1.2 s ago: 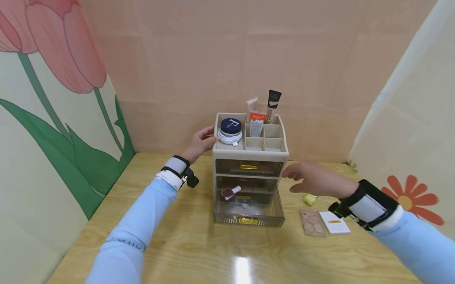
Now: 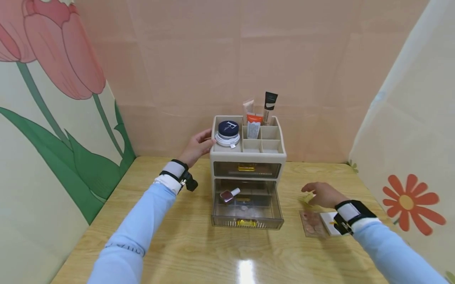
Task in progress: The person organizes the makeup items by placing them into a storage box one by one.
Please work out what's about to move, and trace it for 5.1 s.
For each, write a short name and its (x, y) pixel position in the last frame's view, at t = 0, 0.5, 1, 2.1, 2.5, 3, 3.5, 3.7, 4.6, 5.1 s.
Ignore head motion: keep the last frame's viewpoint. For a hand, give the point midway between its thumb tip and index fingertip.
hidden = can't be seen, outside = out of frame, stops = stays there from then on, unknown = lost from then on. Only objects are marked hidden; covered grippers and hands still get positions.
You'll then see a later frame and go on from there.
yellow nail polish bottle: (309, 200) (307, 199) (305, 200) (268, 192) (247, 199) (237, 202) (236, 203) (237, 203) (243, 201) (243, 201)
right hand: (317, 198) (317, 201) (317, 200) (277, 196) (258, 202) (254, 205) (253, 204) (253, 205) (257, 219) (259, 232)

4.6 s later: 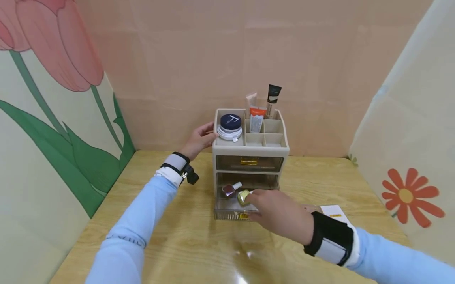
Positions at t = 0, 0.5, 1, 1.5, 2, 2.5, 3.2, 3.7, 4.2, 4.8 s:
translucent drawer with gold handle: (248, 205) (248, 205) (249, 205) (250, 205) (250, 197) (248, 186) (248, 180) stops
right hand: (260, 213) (261, 225) (258, 224) (258, 223) (259, 210) (256, 194) (255, 184) (255, 194) stops

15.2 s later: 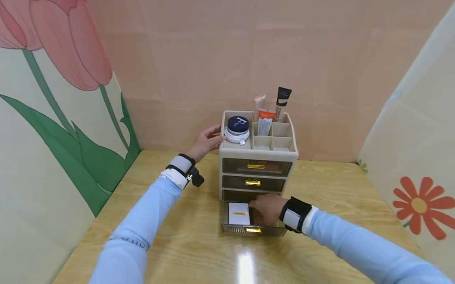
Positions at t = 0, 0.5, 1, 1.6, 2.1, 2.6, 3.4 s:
right hand: (266, 216) (268, 210) (270, 221) (265, 238) (263, 236) (263, 231) unknown

